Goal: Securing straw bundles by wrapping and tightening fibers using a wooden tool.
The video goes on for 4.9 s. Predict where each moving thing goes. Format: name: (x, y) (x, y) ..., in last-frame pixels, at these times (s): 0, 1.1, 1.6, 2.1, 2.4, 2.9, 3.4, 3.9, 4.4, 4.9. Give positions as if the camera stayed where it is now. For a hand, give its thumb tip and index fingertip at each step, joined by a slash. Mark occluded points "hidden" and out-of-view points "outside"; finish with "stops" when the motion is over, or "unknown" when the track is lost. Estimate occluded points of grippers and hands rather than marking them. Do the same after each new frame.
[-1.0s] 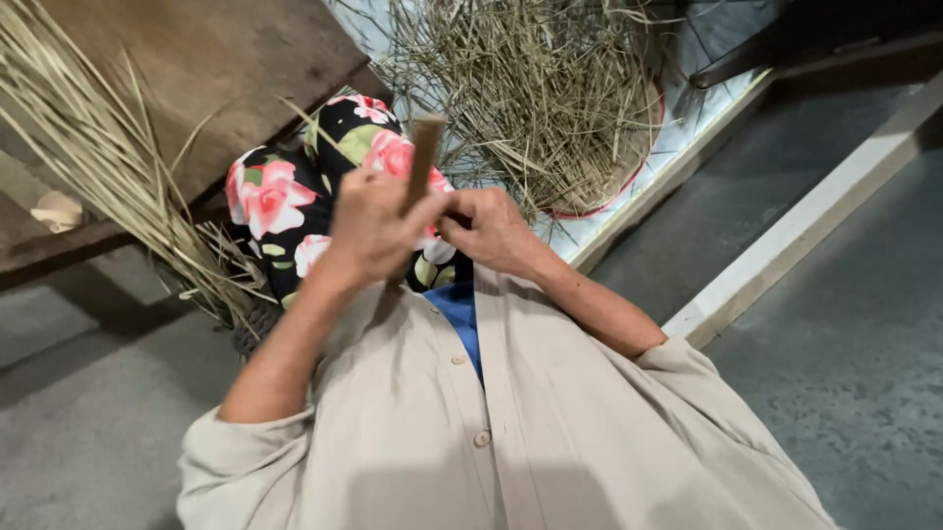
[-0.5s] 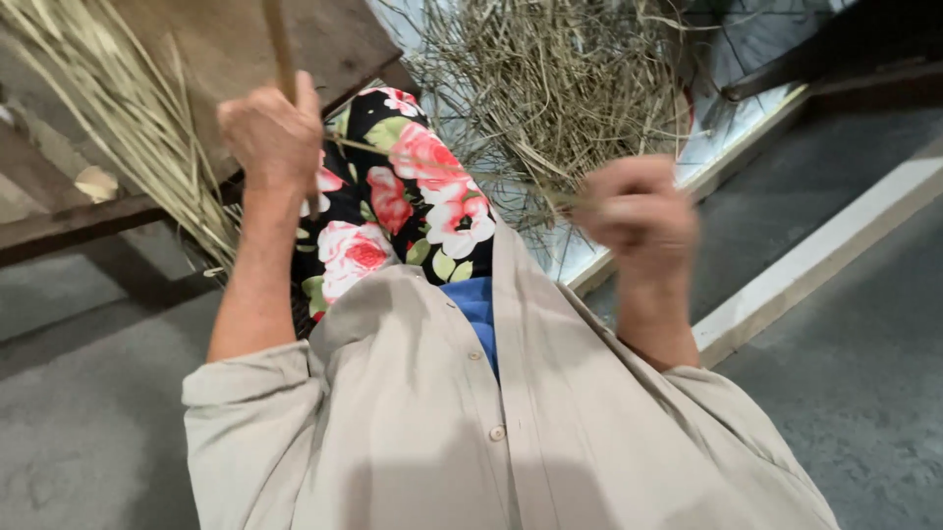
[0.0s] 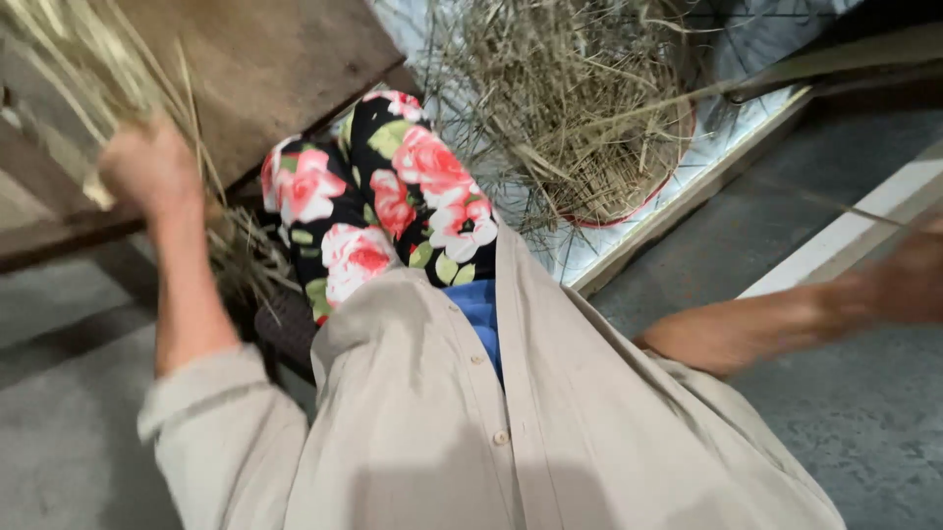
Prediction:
flat wooden stick tool: (133, 147) (217, 235) (87, 252) (259, 197) (319, 178) (406, 130) (287, 98) (408, 196) (218, 143) (387, 150)
single straw strand: hidden (387, 170) (369, 162) (364, 153) (419, 186) (437, 201) (440, 163) (444, 194) (378, 176) (438, 214)
left hand: (148, 100)/(179, 146) (334, 189)/(304, 215) (46, 243)/(108, 268) unknown

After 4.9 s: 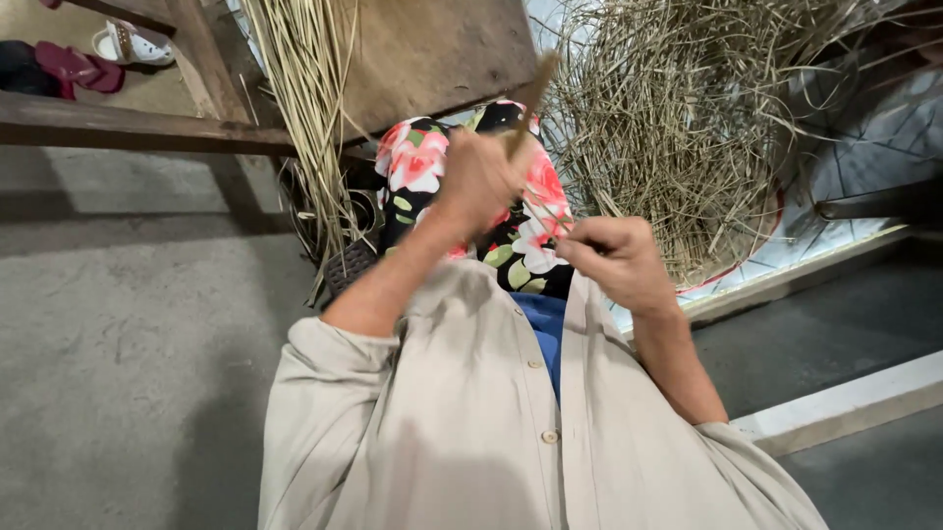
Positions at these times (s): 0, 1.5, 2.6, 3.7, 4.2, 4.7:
flat wooden stick tool: (516, 140) (275, 67) (555, 152) (495, 143) (456, 146) (488, 269)
single straw strand: (542, 211) (696, 271) (664, 211) (546, 184) (600, 181) hidden
left hand: (538, 141)/(509, 180) (285, 40)/(324, 69) (591, 146)/(583, 183) (521, 130)/(514, 167) (490, 145)/(475, 176) (475, 287)/(480, 284)
right hand: (558, 243)/(563, 257) (777, 233)/(804, 238) (599, 169)/(600, 165) (542, 203)/(544, 179) (706, 170)/(697, 181) (787, 181)/(790, 189)

